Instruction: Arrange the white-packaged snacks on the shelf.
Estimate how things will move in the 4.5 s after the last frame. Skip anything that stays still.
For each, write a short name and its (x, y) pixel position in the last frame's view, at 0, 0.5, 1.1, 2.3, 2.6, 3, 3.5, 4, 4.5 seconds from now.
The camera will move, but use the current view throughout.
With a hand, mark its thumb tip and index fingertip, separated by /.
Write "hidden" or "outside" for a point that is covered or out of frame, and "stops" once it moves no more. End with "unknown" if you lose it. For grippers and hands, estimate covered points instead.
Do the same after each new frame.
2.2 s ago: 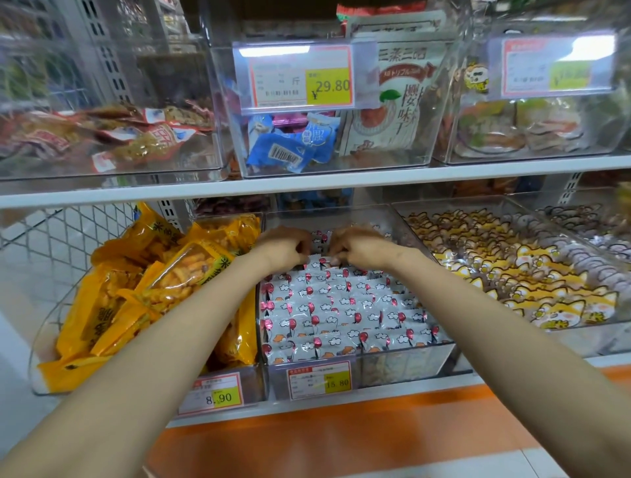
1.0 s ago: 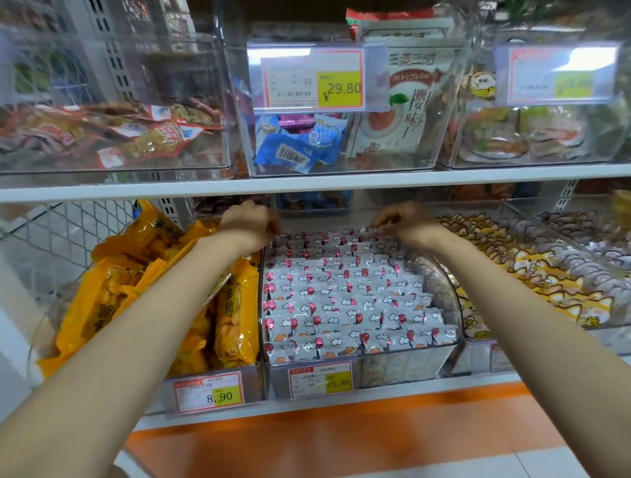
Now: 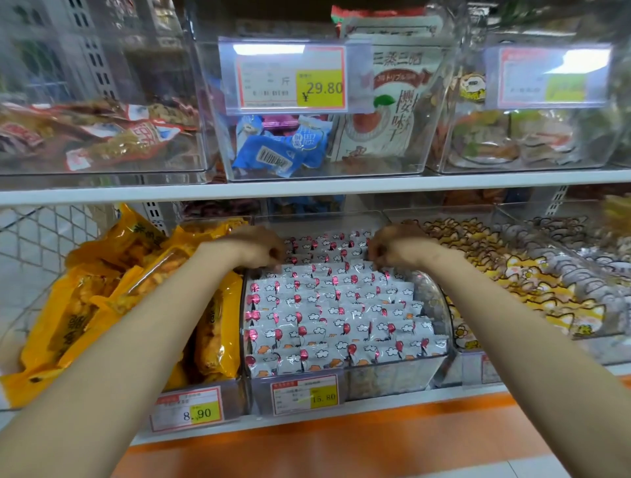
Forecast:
left hand: (286, 270)/(282, 262) (278, 265)/(279, 263) (290, 256)/(294, 249) (297, 252)/(297, 253) (301, 255)/(300, 255) (320, 257)/(313, 258) (317, 246)/(317, 237) (312, 245)/(312, 243) (297, 244)/(297, 242)
right hand: (372, 259)/(369, 260) (371, 260)/(370, 266) (348, 253)/(351, 247) (334, 257)/(339, 254) (338, 257)/(340, 256) (339, 258)/(343, 257) (370, 212)/(360, 208) (360, 218)/(352, 215) (344, 241)/(339, 237)

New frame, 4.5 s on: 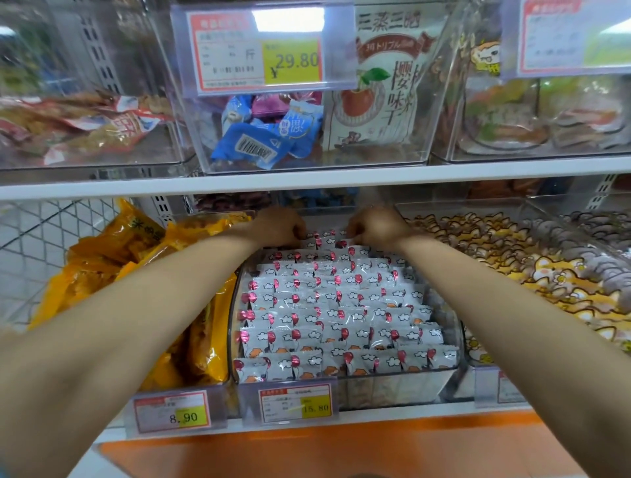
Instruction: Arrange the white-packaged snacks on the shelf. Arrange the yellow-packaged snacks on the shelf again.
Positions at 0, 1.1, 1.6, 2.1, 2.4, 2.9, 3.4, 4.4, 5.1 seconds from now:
yellow rice cracker packet: (154, 271) (154, 271) (154, 271) (154, 271) (154, 271) (154, 271) (154, 271) (133, 297) (98, 296)
left hand: (302, 240)/(302, 238) (288, 232)/(288, 232) (277, 210)/(280, 204) (276, 225)/(276, 225) (279, 277)/(279, 272) (318, 362)/(310, 339) (312, 357)/(305, 344) (119, 288)/(98, 276) (147, 300)/(145, 290)
right hand: (352, 237)/(347, 233) (380, 226)/(371, 222) (381, 229)/(368, 227) (384, 224)/(367, 227) (375, 264)/(366, 253) (350, 357)/(351, 335) (336, 348)/(342, 334) (300, 314)/(296, 312) (173, 289)/(167, 245)

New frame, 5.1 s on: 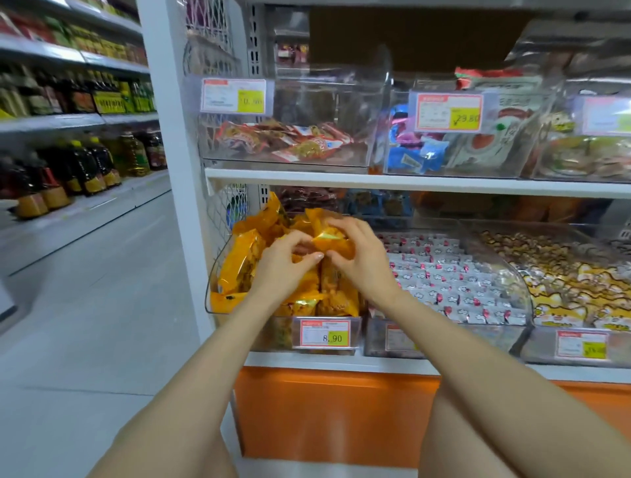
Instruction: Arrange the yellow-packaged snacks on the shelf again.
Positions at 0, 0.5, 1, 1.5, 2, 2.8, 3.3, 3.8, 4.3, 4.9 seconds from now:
yellow rice cracker packet: (328, 235) (340, 218) (343, 218) (338, 223) stops
yellow rice cracker packet: hidden (281, 257) (283, 255) (278, 258) (290, 244) (341, 201) (309, 211) stops
yellow rice cracker packet: (241, 261) (241, 261) (241, 261) (241, 261) (242, 253) (243, 240) (260, 231) (309, 231) (321, 257) (333, 260)
yellow rice cracker packet: (301, 306) (301, 306) (301, 306) (301, 306) (301, 306) (301, 306) (301, 306) (301, 306) (293, 306) (286, 305)
left hand: (322, 252)/(319, 246) (294, 271)/(275, 242) (290, 271)/(278, 245) (280, 272)/(260, 260) (273, 227)/(257, 218) (258, 271)/(242, 239) (257, 245)/(240, 223) (304, 238)/(289, 230) (293, 304)/(290, 282) (282, 292)/(280, 276)
right hand: (329, 251)/(328, 221) (344, 233)/(338, 207) (344, 235)/(346, 204) (319, 240)/(312, 225) (290, 282)/(296, 223) (347, 208)/(355, 196) (304, 217)/(314, 189) (316, 235)/(320, 214) (318, 261)/(333, 231) (330, 252)/(340, 231)

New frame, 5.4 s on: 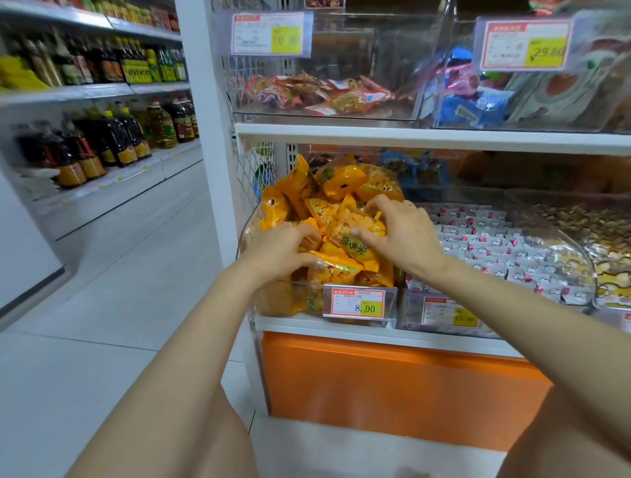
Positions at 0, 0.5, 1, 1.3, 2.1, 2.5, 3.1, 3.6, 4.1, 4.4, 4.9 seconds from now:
yellow rice cracker packet: (356, 235) (353, 240) (369, 225) (369, 225) (369, 225) (369, 225) hidden hidden hidden hidden hidden
yellow rice cracker packet: (280, 296) (277, 286) (275, 282) (269, 262) (275, 222) (274, 237) (290, 250) (278, 282) stops
yellow rice cracker packet: (330, 274) (327, 276) (327, 276) (327, 276) (327, 276) (327, 276) (327, 276) (323, 274) (322, 269) (324, 264) (322, 257)
left hand: (325, 263)/(321, 240) (274, 271)/(277, 249) (274, 244)/(272, 239) (247, 207)/(235, 204) (276, 226)/(270, 199) (278, 240)/(269, 186) (288, 251)/(284, 224) (276, 266)/(268, 252) (291, 270)/(293, 247) (302, 276)/(293, 254) (308, 259)/(304, 228)
right hand: (349, 228)/(368, 210) (328, 251)/(327, 238) (275, 262)/(274, 243) (274, 243)/(280, 236) (301, 210)/(296, 166) (284, 240)/(289, 209) (310, 259)/(311, 217) (319, 275)/(314, 247) (316, 271)/(316, 244) (317, 258)/(317, 235) (325, 266)/(323, 230)

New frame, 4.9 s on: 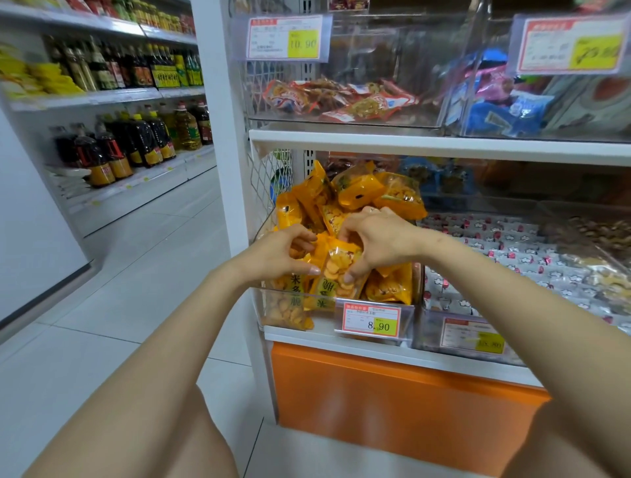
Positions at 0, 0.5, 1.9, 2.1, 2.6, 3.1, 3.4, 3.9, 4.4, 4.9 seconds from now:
yellow rice cracker packet: (335, 269) (326, 233) (335, 292) stops
yellow rice cracker packet: (320, 252) (320, 252) (320, 252) (320, 252) (320, 252) (320, 252) (320, 252) (317, 252) (321, 241) (323, 239)
left hand: (320, 271)/(318, 238) (321, 256)/(307, 225) (326, 263)/(328, 262) (299, 240)/(294, 236) (291, 263)/(301, 263) (268, 258)/(288, 260) (270, 253)/(291, 246) (299, 245)/(295, 230) (287, 252)/(301, 246) (290, 251)/(296, 242)
right hand: (338, 279)/(338, 240) (354, 254)/(352, 213) (374, 285)/(352, 232) (378, 301)/(354, 231) (353, 265)/(343, 231) (302, 261)/(295, 234) (315, 248)/(287, 235) (324, 256)/(313, 243) (336, 224)/(328, 224) (346, 215)/(334, 220)

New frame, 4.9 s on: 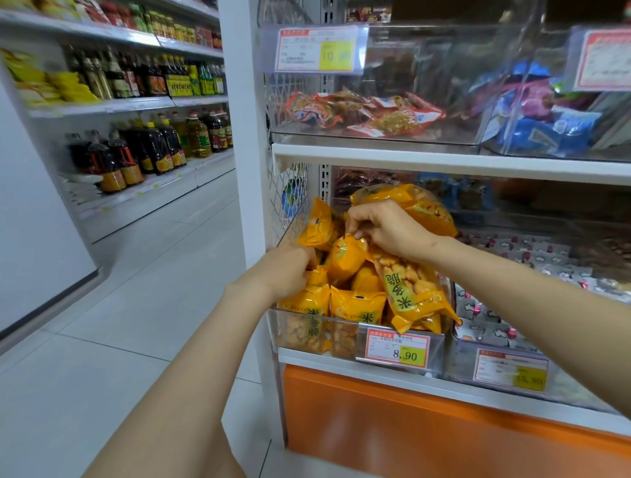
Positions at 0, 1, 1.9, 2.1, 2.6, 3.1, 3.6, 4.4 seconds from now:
yellow rice cracker packet: (412, 291) (409, 284) (334, 201) (331, 204) (341, 200) stops
yellow rice cracker packet: (346, 258) (343, 253) (343, 253) (343, 253) (343, 253) (343, 253) (374, 270) (403, 236)
yellow rice cracker packet: (320, 227) (324, 216) (309, 224) (307, 212) stops
left hand: (308, 268)/(314, 258) (344, 244)/(339, 212) (323, 258)/(305, 203) (329, 262)/(320, 220) (350, 263)/(350, 243) (377, 274)/(374, 250) (356, 241)/(354, 241) (340, 210)/(342, 213)
right hand: (368, 231)/(355, 237) (421, 310)/(390, 268) (348, 222)/(343, 196) (338, 229)/(335, 188) (392, 276)/(360, 264) (393, 292)/(388, 254) (401, 310)/(382, 245) (401, 239)/(400, 216)

